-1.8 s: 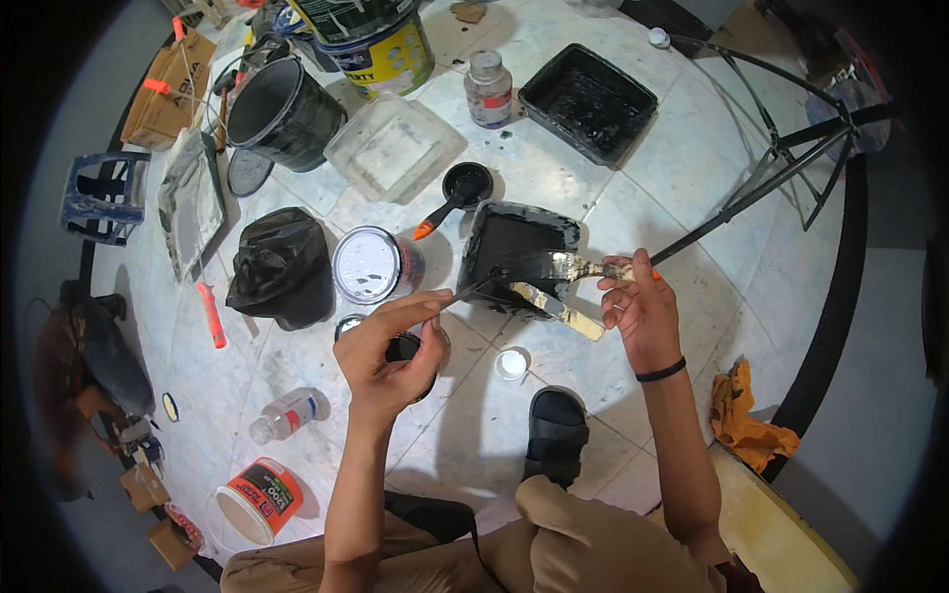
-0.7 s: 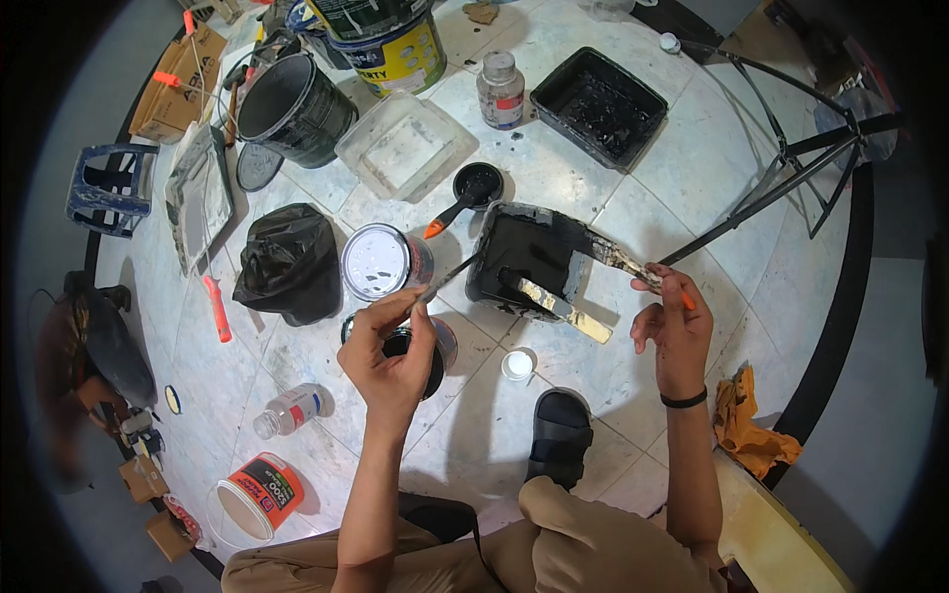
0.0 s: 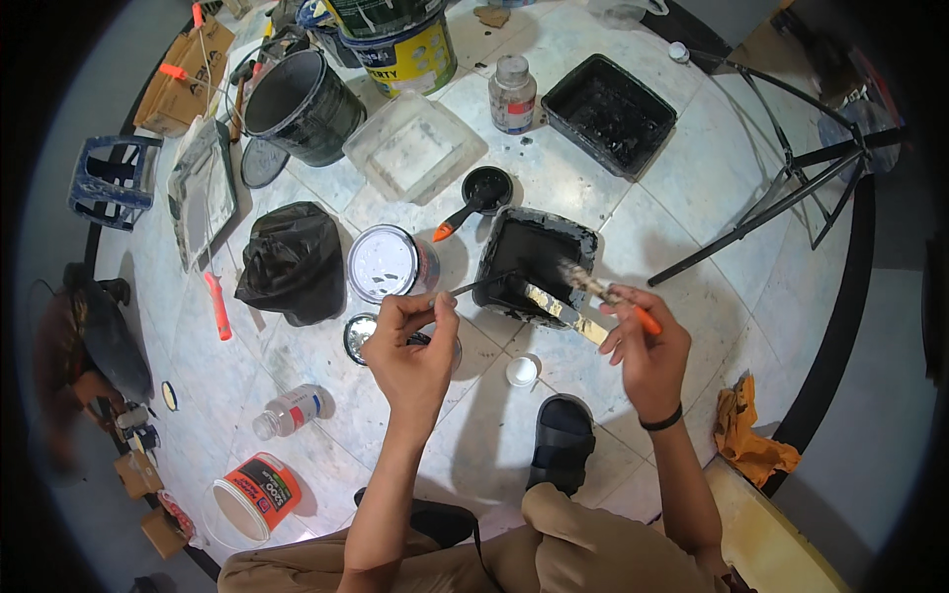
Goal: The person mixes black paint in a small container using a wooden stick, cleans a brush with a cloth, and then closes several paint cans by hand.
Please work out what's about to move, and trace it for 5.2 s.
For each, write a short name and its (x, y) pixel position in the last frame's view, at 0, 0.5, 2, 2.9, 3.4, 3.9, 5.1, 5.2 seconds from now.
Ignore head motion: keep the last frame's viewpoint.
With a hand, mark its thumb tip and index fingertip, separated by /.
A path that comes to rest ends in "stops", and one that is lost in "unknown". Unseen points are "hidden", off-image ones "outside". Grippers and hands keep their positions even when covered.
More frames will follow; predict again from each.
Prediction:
wide paintbrush with orange-tipped handle: (590, 285) (601, 290) (672, 242) (642, 169) (631, 165) stops
thin dark stick: (473, 286) (463, 274) (579, 84) hidden hidden hidden hidden hidden
flat wooden stirring stick: (562, 311) (562, 311) (562, 311) (562, 311) (562, 274) (560, 290) (597, 288) (597, 285)
left hand: (446, 298)/(434, 304) (436, 279)/(426, 289) (559, 91)/(547, 95) (526, 178)/(506, 178) (566, 326)/(560, 334) (576, 322)/(557, 327) (365, 481)/(358, 460) (362, 464)/(351, 441)
right hand: (615, 312)/(613, 297) (628, 310)/(629, 296) (714, 256)/(691, 253) (654, 186)/(674, 173) (599, 310)/(589, 285) (601, 297)/(595, 278) (666, 299)/(664, 288) (687, 303)/(684, 291)

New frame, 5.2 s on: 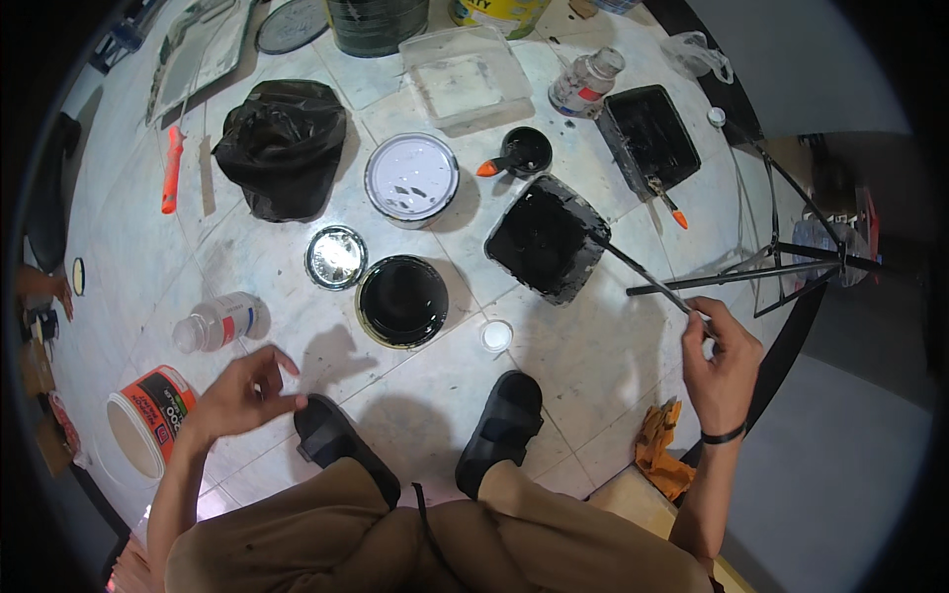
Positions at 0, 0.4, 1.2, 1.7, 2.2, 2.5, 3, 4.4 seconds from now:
flat wooden stirring stick: (645, 276) (644, 273) (564, 266) stops
round metal paint can lid: (335, 256) (335, 256) (339, 258) (339, 261) (324, 264) (383, 346) (432, 376) (386, 303)
left hand: (300, 405)/(290, 375) (308, 284)/(286, 255) (331, 299)/(332, 220) (330, 294)/(349, 222) (325, 305)/(323, 217) (381, 403)/(373, 269) (412, 434)/(408, 281) (308, 228)/(326, 216)
right hand: (696, 317)/(695, 307) (691, 316)/(691, 309) (584, 301)/(613, 279) (605, 295)/(635, 272) (574, 309)/(605, 273) (461, 382)/(455, 291) (473, 412)/(437, 286) (358, 298)/(362, 245)

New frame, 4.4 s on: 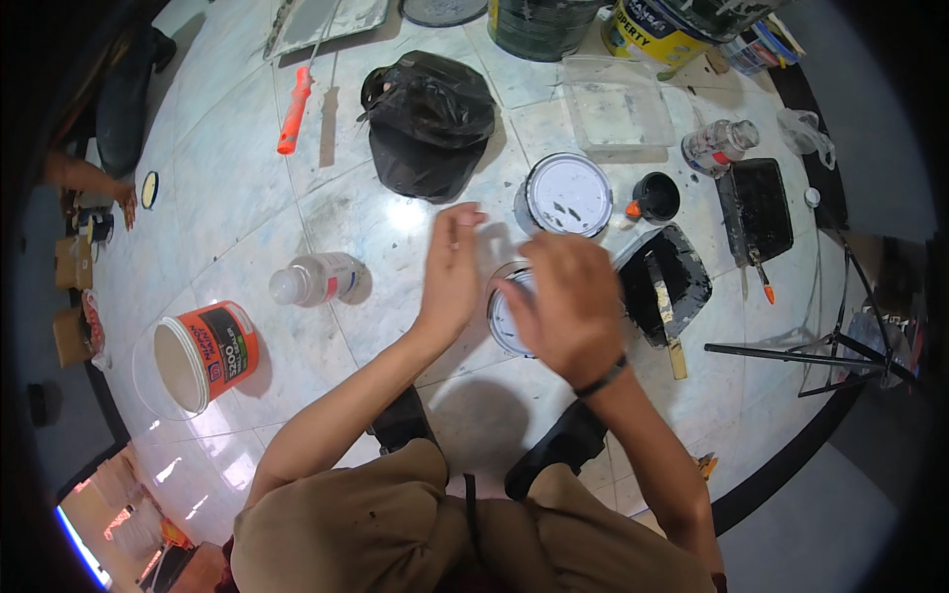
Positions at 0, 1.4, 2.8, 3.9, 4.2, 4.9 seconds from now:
round metal paint can lid: (523, 310) (529, 311) (529, 311) (529, 311) (546, 309) (553, 312)
left hand: (462, 216)/(473, 207) (425, 414)/(405, 374) (391, 413)/(368, 377) (515, 353)/(508, 277) (522, 340)/(516, 293) (497, 354)/(499, 288)
right hand: (496, 298)/(517, 251) (494, 264)/(497, 202) (459, 182)/(456, 110) (627, 274)/(692, 183) (410, 321)/(401, 248) (441, 329)/(427, 260)

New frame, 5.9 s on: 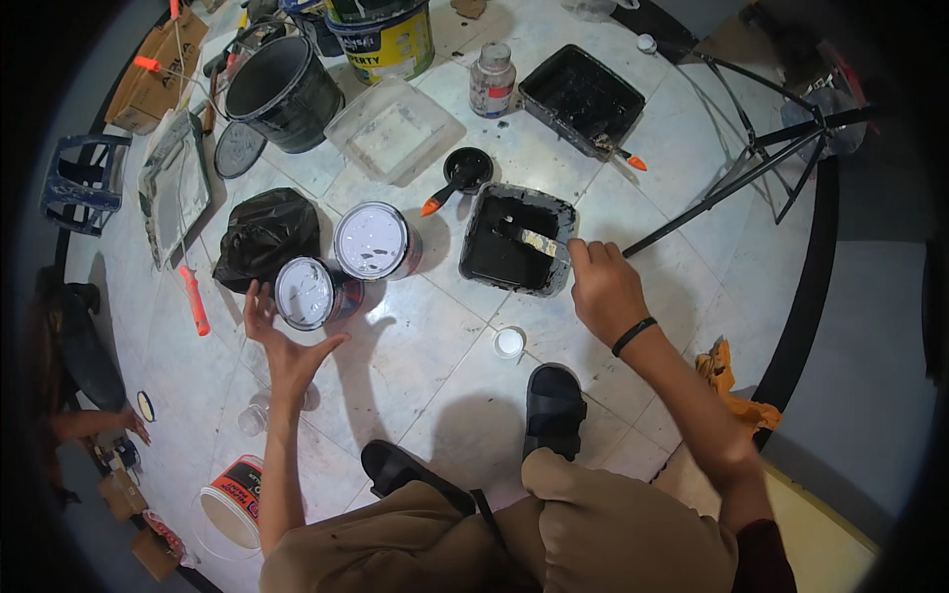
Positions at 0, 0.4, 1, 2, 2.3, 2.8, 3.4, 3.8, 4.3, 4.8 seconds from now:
flat wooden stirring stick: (546, 245) (545, 239) (557, 258) (553, 214) (540, 252) (548, 236) (555, 260) (586, 239) (591, 266) (550, 249)
left hand: (342, 329)/(251, 288) (448, 365)/(430, 343) (490, 280)/(498, 295) (535, 291)/(520, 304) (520, 294)/(504, 307) (508, 285)/(478, 274) (522, 292)/(492, 257) (516, 294)/(484, 251) (505, 290)/(474, 250) (507, 292)/(479, 248)
right hand: (583, 273)/(573, 251) (575, 244)/(566, 224) (591, 262)/(586, 246) (566, 222)/(571, 217) (553, 260)/(554, 249) (568, 251)/(566, 237) (588, 292)/(577, 273) (612, 266)/(609, 240) (623, 277)/(619, 253) (579, 286)/(569, 247)

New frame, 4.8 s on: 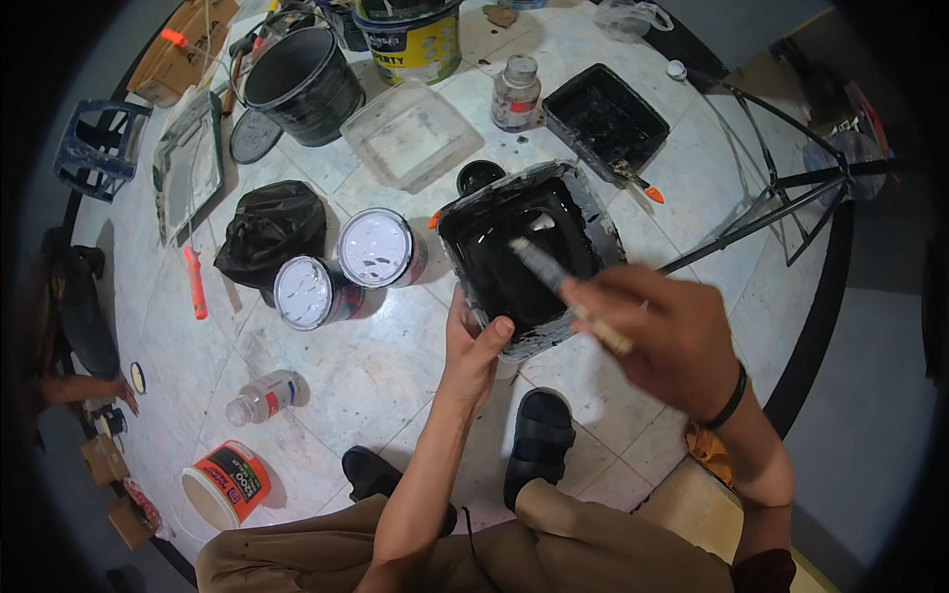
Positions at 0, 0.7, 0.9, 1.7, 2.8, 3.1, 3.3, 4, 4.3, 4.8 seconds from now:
flat wooden stirring stick: (560, 283) (605, 287) (606, 288) (633, 237) (615, 294) (579, 336) (632, 272) (636, 289) (601, 263) (562, 304)
square paint-stained plastic container: (529, 258) (517, 253) (525, 254) (564, 279) (540, 262) (523, 249) (518, 248) (534, 258) (553, 269) (550, 271)
left hand: (511, 319)/(490, 267) (490, 317)/(477, 264) (503, 319)/(483, 266) (539, 344)/(514, 274) (524, 326)/(500, 264) (512, 320)/(483, 260) (502, 318)/(475, 260) (516, 325)/(488, 260) (530, 335)/(508, 268) (529, 337)/(507, 269)
right hand: (585, 324)/(580, 284) (642, 301)/(647, 286) (632, 309)/(635, 291) (661, 231)/(660, 231) (643, 304)/(648, 286) (608, 357)/(610, 339) (659, 290)/(664, 272) (663, 302)/(667, 285) (632, 273)/(639, 257) (590, 358)/(595, 326)

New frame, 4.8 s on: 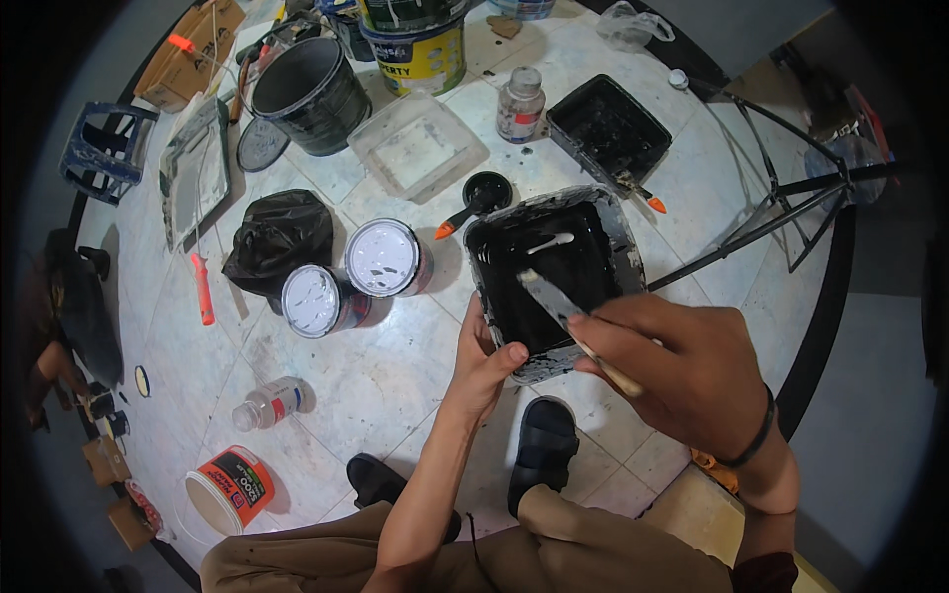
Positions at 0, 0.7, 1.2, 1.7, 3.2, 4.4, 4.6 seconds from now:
flat wooden stirring stick: (565, 314) (612, 316) (598, 286) (551, 305) (623, 291) (656, 151) (659, 156)
square paint-stained plastic container: (553, 282) (533, 271) (531, 267) (535, 271) (497, 252) (489, 259) (491, 269)
left hand: (532, 347)/(511, 279) (500, 333)/(485, 273) (499, 330)/(485, 273) (502, 335)/(491, 274) (468, 309)/(465, 267) (452, 324)/(445, 279) (454, 335)/(443, 289)
right hand: (593, 366)/(597, 336) (639, 354)/(640, 318) (622, 334)/(622, 298) (590, 352)/(585, 316) (676, 305)/(661, 290) (681, 153)/(674, 163) (688, 165)/(709, 178)

